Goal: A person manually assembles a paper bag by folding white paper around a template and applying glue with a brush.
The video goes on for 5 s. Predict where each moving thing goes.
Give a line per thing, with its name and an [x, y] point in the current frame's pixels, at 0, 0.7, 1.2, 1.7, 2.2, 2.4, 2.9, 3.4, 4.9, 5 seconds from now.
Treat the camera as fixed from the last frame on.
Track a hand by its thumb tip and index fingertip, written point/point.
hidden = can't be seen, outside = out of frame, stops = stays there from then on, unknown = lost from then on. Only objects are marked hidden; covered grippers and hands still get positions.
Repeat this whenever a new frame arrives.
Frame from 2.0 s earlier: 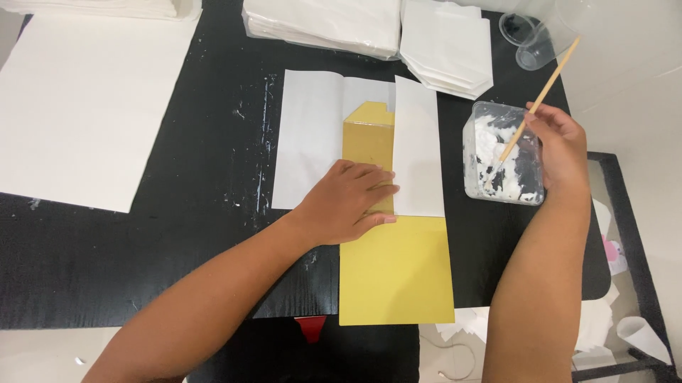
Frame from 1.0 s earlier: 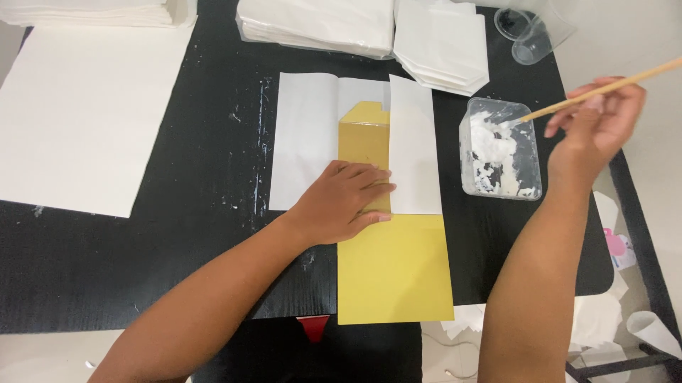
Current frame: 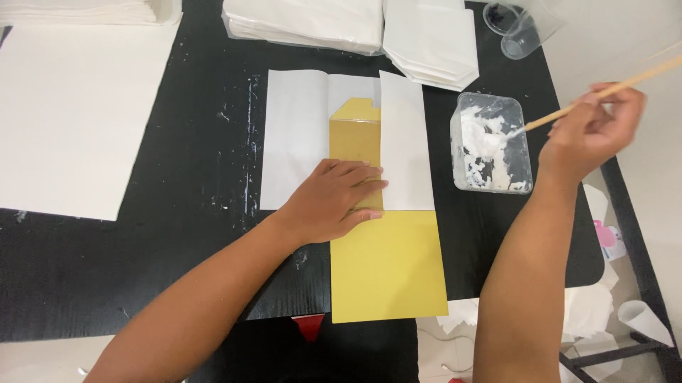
long wooden glue brush: [599, 97] [596, 104] [612, 114] [598, 106] [597, 93] [598, 103] [592, 99] [593, 100] [605, 102] [602, 102]
right hand: [596, 102]/[594, 96] [602, 104]/[601, 96] [635, 116]/[638, 107] [601, 108]/[596, 99] [577, 106]/[572, 100] [593, 111]/[593, 102] [581, 108]/[581, 96] [589, 107]/[588, 98] [574, 112]/[579, 101] [570, 112]/[575, 103]

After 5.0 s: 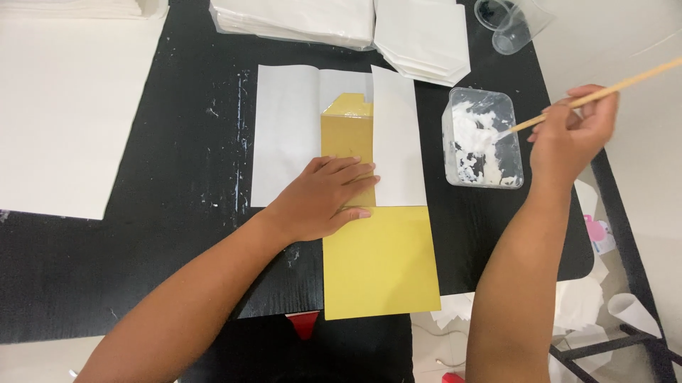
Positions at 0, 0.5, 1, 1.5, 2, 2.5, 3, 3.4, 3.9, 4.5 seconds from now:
long wooden glue brush: [594, 97] [608, 116] [597, 112] [558, 101] [361, 83] [356, 117] [364, 136] [363, 147] [354, 135] [361, 133]
left hand: [366, 211]/[376, 181] [367, 214]/[380, 165] [356, 188]/[326, 137] [393, 207]/[384, 159] [386, 202]/[373, 162] [373, 199]/[359, 166] [374, 198]/[359, 165] [373, 196]/[358, 165] [371, 200]/[357, 169] [371, 202]/[356, 172]
right hand: [562, 107]/[567, 98] [615, 114]/[614, 102] [597, 106]/[603, 101] [565, 97]/[576, 96] [311, 104]/[327, 94] [297, 149]/[307, 134] [300, 164]/[303, 152] [298, 175]/[301, 165] [299, 172]/[301, 156] [297, 160]/[303, 142]

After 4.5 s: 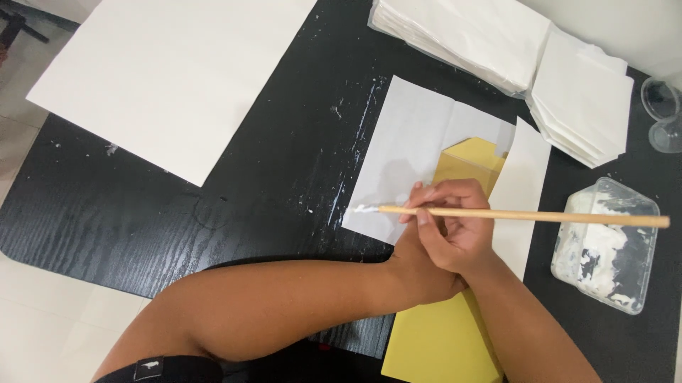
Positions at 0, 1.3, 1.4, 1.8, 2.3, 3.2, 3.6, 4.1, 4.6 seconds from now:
long wooden glue brush: [511, 215] [521, 174] [523, 168] [525, 179] [528, 185] [516, 172] [515, 162] [516, 169] [487, 190]
right hand: [419, 209]/[434, 193] [434, 181]/[467, 157] [435, 184]/[463, 160] [429, 181]/[448, 175] [431, 176]/[452, 174] [421, 186]/[437, 182] [417, 172]/[435, 168] [413, 175]/[426, 167] [393, 218]/[395, 204]

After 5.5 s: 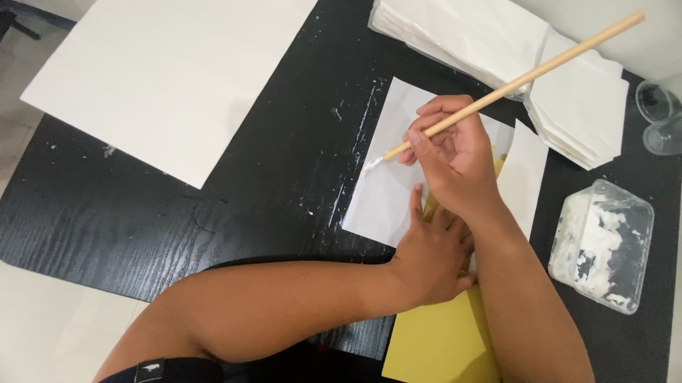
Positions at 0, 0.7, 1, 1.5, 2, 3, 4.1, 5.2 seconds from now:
long wooden glue brush: [504, 90] [504, 103] [515, 103] [517, 115] [527, 103] outside outside outside
left hand: [474, 275]/[478, 229] [476, 276]/[479, 225] [475, 277]/[478, 225] [476, 276]/[475, 225] [474, 279]/[476, 227] [487, 283]/[491, 226] [490, 282]/[497, 226] [490, 281]/[498, 225]
right hand: [416, 133]/[426, 115] [422, 136]/[432, 122] [428, 133]/[440, 120] [425, 142]/[435, 128] [441, 117]/[453, 104] outside outside outside

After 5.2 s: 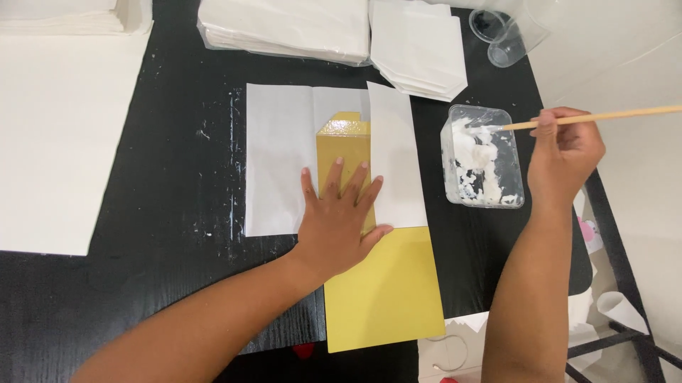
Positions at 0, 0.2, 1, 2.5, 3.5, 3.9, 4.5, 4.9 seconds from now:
long wooden glue brush: [584, 118] [586, 112] [588, 120] [365, 46] [326, 58] [323, 60] [304, 68] [328, 54]
left hand: [391, 227]/[379, 177] [391, 228]/[379, 177] [391, 227]/[379, 177] [389, 228]/[377, 178] [376, 229]/[361, 184] stops
right hand: [541, 109]/[540, 115] [526, 116]/[524, 118] [530, 114]/[536, 111] [315, 71]/[328, 61] [275, 105]/[285, 92] [269, 115]/[279, 103] [262, 128]/[269, 118] [269, 95]/[277, 85]

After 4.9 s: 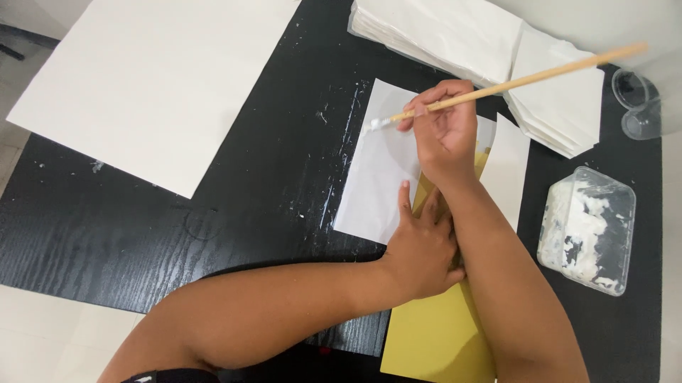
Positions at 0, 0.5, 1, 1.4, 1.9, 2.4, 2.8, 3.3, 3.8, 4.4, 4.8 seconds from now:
long wooden glue brush: [505, 86] [510, 102] [499, 94] [493, 114] [505, 101] [496, 106] [527, 43] [464, 34] [502, 41] [511, 40] [517, 43]
left hand: [465, 270]/[460, 217] [464, 270]/[460, 214] [465, 271]/[459, 217] [464, 271]/[460, 216] [462, 271]/[459, 217] [465, 272]/[462, 218] [474, 270]/[475, 216] [473, 268]/[473, 213] [471, 270]/[468, 217] stops
right hand: [419, 106]/[433, 100] [422, 101]/[434, 97] [413, 120]/[424, 112] [415, 102]/[423, 98] [414, 120]/[424, 113] [408, 132]/[418, 126] [426, 77]/[436, 69] [411, 58]/[420, 56] [411, 60]/[420, 60] [422, 56]/[429, 53] [427, 52]/[435, 49]

